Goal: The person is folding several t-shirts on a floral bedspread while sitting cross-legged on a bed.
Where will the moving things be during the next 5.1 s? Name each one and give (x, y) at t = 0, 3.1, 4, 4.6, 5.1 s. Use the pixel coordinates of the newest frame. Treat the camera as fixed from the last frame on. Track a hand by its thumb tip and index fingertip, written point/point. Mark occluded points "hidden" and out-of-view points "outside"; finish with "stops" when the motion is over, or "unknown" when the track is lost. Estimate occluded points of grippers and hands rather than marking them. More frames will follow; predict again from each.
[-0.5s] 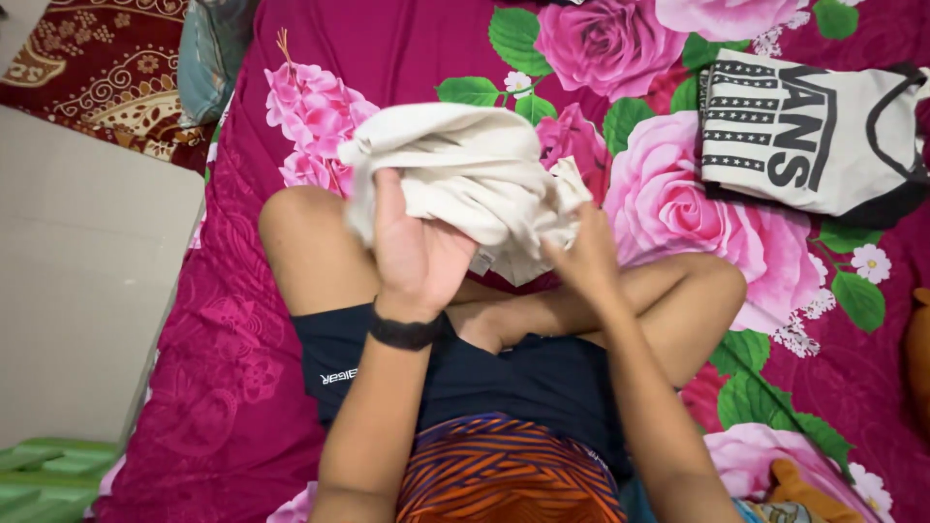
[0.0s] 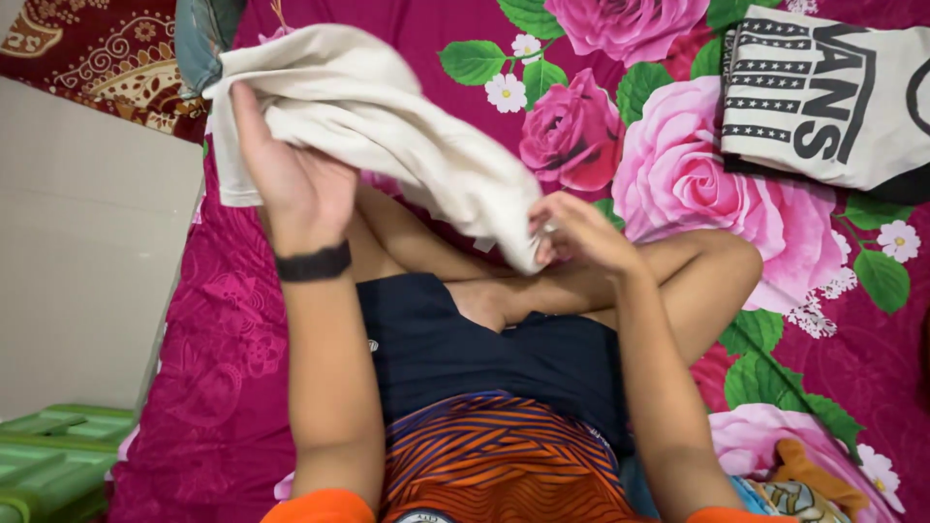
white RIPNDIP t-shirt: (381, 134) outside (498, 163) (485, 147) (488, 140)
left hand: (243, 91)/(281, 51) outside (238, 202)/(258, 195) (257, 122)/(270, 130) (310, 155)/(293, 154)
right hand: (554, 203)/(545, 203) (901, 181)/(884, 133) (721, 354)/(685, 320) (725, 222)/(719, 197) (664, 203)/(689, 201)

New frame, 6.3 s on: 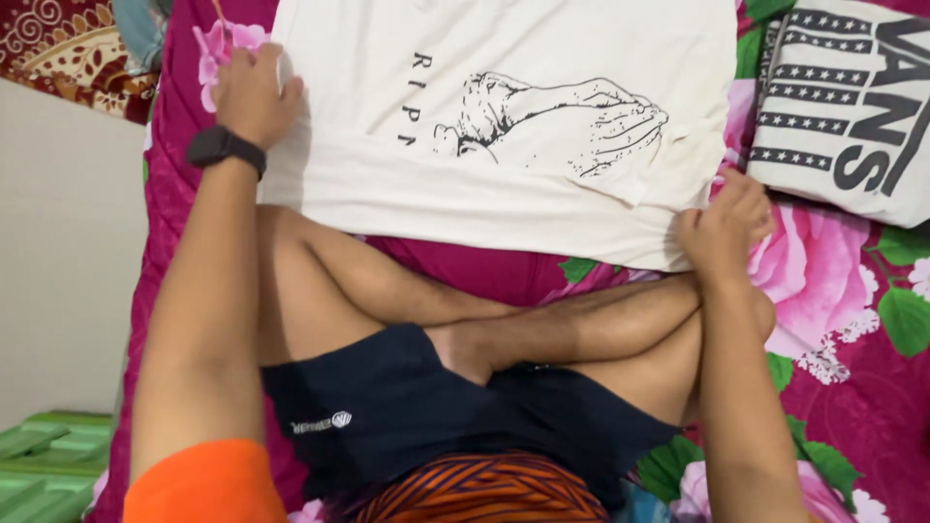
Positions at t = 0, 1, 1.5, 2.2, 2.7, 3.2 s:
white RIPNDIP t-shirt: (501, 123) (491, 119) (482, 127) (467, 154) (447, 167) (441, 164)
right hand: (691, 210)/(728, 175) (677, 195)/(705, 158) (696, 180)/(734, 147) (740, 191)/(713, 202) (678, 242)/(689, 201) (689, 221)/(694, 199)

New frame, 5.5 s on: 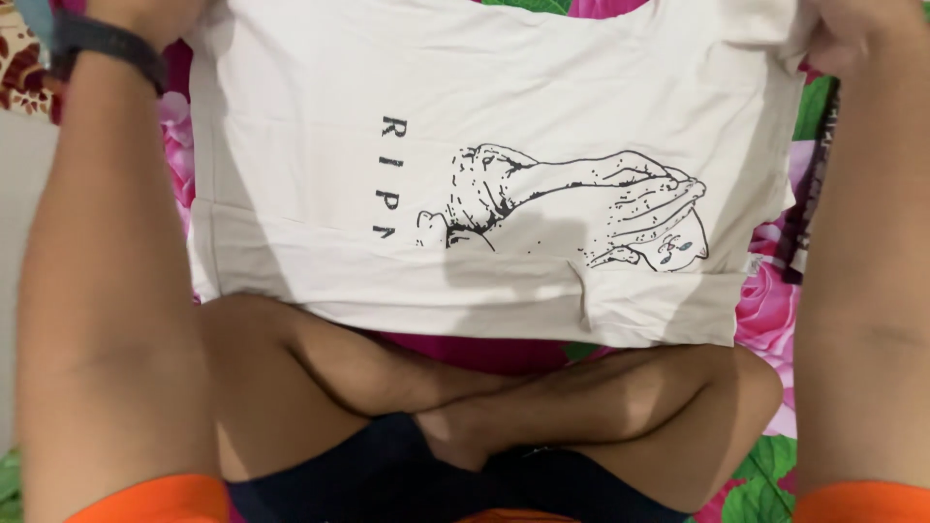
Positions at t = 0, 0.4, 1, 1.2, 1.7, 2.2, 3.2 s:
white RIPNDIP t-shirt: hidden (472, 168) (483, 209) (488, 200) (464, 204) (479, 199) (508, 215)

